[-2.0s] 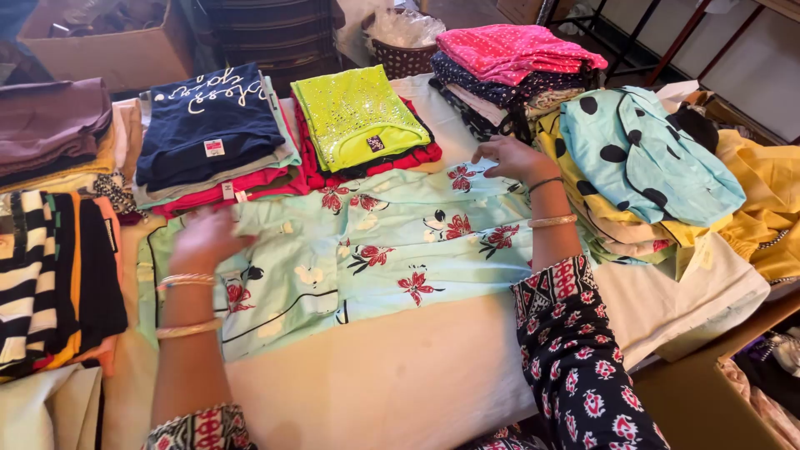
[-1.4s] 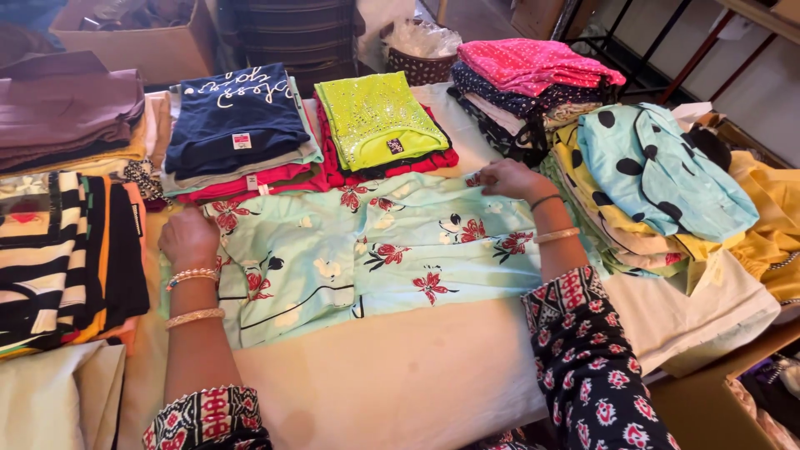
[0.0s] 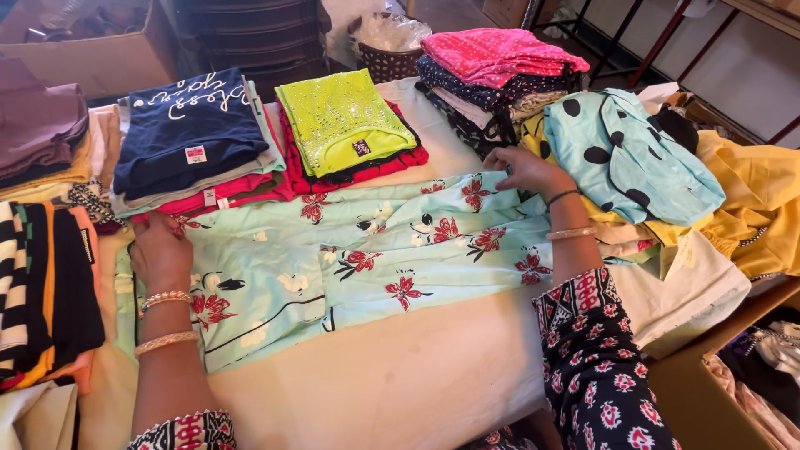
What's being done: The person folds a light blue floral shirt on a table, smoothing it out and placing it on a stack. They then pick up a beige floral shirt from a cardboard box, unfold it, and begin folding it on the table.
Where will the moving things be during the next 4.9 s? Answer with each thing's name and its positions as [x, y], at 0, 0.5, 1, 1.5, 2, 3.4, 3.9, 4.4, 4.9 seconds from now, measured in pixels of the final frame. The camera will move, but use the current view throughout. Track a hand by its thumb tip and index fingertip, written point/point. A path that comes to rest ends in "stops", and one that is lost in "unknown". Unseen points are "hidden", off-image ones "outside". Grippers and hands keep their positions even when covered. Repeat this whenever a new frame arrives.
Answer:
light blue floral shirt: [344, 260] [340, 256] [343, 256] [340, 255] [359, 249] [347, 249] stops
left hand: [178, 236]/[172, 227] [174, 237]/[169, 222] [174, 239]/[173, 221] [167, 233]/[170, 217] [155, 220]/[156, 212] [329, 243]/[326, 205] [329, 251]/[324, 206] [329, 283]/[320, 237] [295, 290]/[303, 276]
right hand: [496, 191]/[487, 166] [494, 195]/[496, 186] [526, 201]/[516, 182] [480, 179]/[506, 181] [506, 177]/[498, 160] [499, 165]/[493, 165] [473, 182]/[485, 176] [477, 223]/[473, 202] [501, 199]/[496, 195]

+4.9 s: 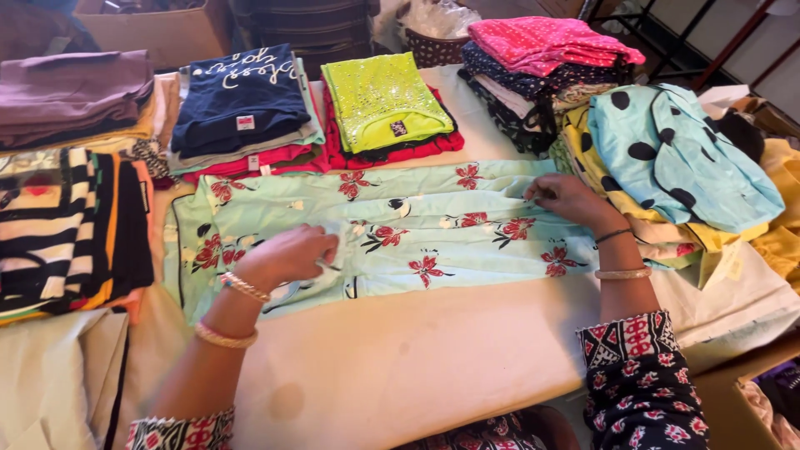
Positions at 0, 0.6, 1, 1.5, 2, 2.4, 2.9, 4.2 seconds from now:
light blue floral shirt: [371, 234] [373, 236] [372, 235] [369, 232] [367, 234] [378, 212] [375, 237] [369, 236]
left hand: [317, 271]/[326, 259] [310, 287]/[311, 267] [303, 259]/[280, 268] [353, 256]/[353, 213] [270, 194]/[286, 205] [246, 194]/[257, 213] [232, 200]/[251, 208] [240, 226]/[241, 220]
right hand: [534, 202]/[528, 197] [536, 217]/[555, 218] [544, 210]/[558, 204] [521, 185]/[531, 162] [497, 192]/[494, 169] [306, 303]/[296, 269] [305, 184]/[298, 177] [340, 208]/[339, 183]

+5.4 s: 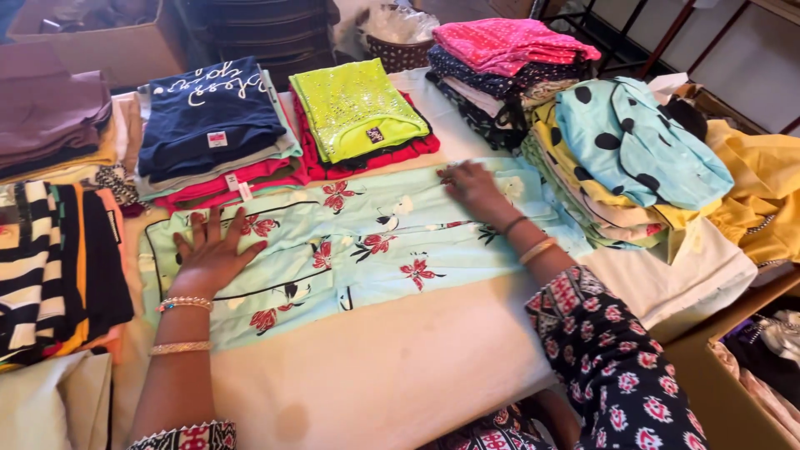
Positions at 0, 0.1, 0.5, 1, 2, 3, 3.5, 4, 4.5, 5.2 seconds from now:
light blue floral shirt: [356, 247] [355, 245] [360, 243] [334, 240] [343, 258] [340, 257] [344, 255] [342, 257] [347, 257] [334, 258]
left hand: [263, 246]/[241, 208] [263, 247]/[240, 208] [305, 230]/[295, 214] [502, 182]/[492, 163] [511, 174]/[512, 166] [489, 227]/[499, 204] [498, 237]/[503, 230] [527, 263]/[519, 225] [529, 256]/[518, 219] [506, 193]/[496, 178]
right hand: [446, 190]/[446, 177] [487, 179]/[488, 167] [498, 216]/[510, 212] [503, 221]/[519, 223] [515, 222]/[548, 174] [538, 194]/[547, 167] [521, 220]/[526, 206] [541, 209]/[533, 205] [535, 203]/[545, 204] [520, 224]/[546, 190]

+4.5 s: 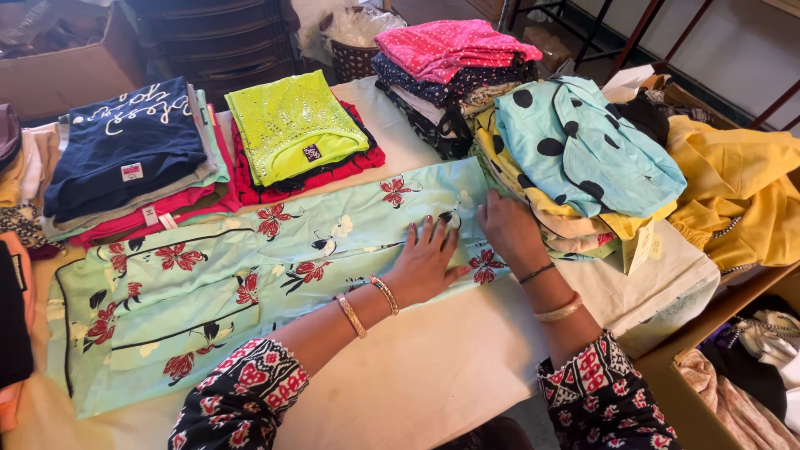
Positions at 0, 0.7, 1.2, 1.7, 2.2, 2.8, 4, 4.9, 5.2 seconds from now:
light blue floral shirt: [281, 275] [278, 274] [280, 271] [285, 264] [284, 258] [290, 261] [272, 280] [254, 268] [255, 265]
left hand: [467, 265]/[454, 227] [459, 196]/[450, 181] [450, 193]/[456, 180] [451, 198]/[456, 183] [446, 181]/[439, 150] [390, 264]/[379, 246] [331, 254]/[330, 228] [321, 232]/[322, 217] [314, 225]/[321, 219]
right hand: [481, 207]/[493, 206] [467, 230]/[490, 193] [483, 210]/[480, 195] [470, 212]/[467, 196] [482, 196]/[472, 192] [413, 169]/[416, 174] [375, 239]/[382, 225] [365, 228]/[373, 228] [379, 221]/[395, 209]

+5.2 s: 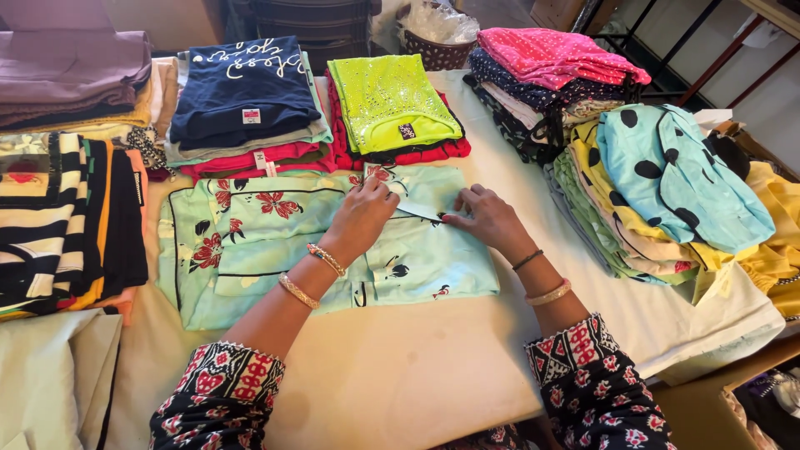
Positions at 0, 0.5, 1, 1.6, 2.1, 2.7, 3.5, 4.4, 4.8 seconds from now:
light blue floral shirt: [319, 238] [331, 236] [329, 235] [291, 242] [282, 239] [277, 235] [280, 243] [298, 238] [284, 244]
left hand: [382, 210]/[390, 204] [406, 239]/[397, 221] [343, 158]/[342, 164] [223, 145]/[214, 159] [220, 187]/[213, 156] [233, 200]/[188, 147] [207, 225]/[209, 207] [310, 218]/[288, 192] [305, 224]/[283, 196]
right hand: [444, 218]/[461, 209] [452, 210]/[467, 185] [417, 178]/[403, 159] [249, 208]/[226, 180] [297, 247]/[286, 217] [272, 299]/[254, 250] [324, 206]/[336, 180] [542, 128]/[531, 120] [413, 123]/[410, 121]

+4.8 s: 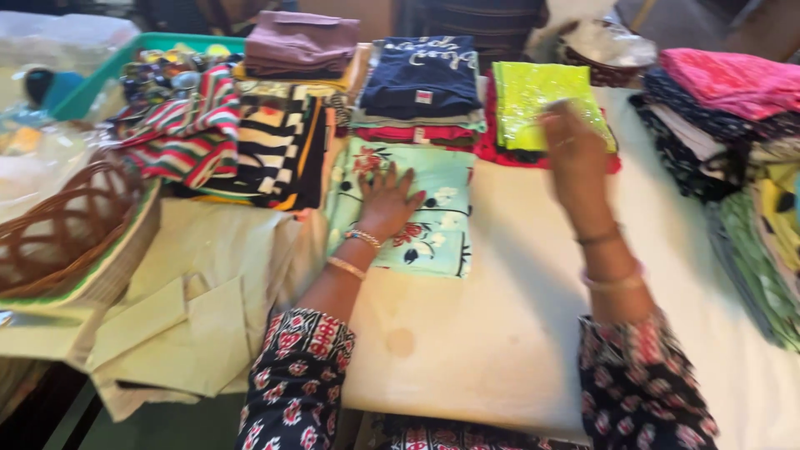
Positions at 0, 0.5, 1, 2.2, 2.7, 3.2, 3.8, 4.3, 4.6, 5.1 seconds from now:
light blue floral shirt: [402, 210] [411, 202] [451, 190] [624, 314] outside outside outside outside outside outside
left hand: [425, 196]/[412, 170] [425, 193]/[415, 167] [448, 182]/[445, 166] [553, 283]/[550, 266] outside outside outside outside outside outside
right hand: [550, 121]/[547, 120] [443, 201]/[449, 160] [439, 115]/[435, 89] [651, 299]/[649, 270] outside outside outside outside outside outside

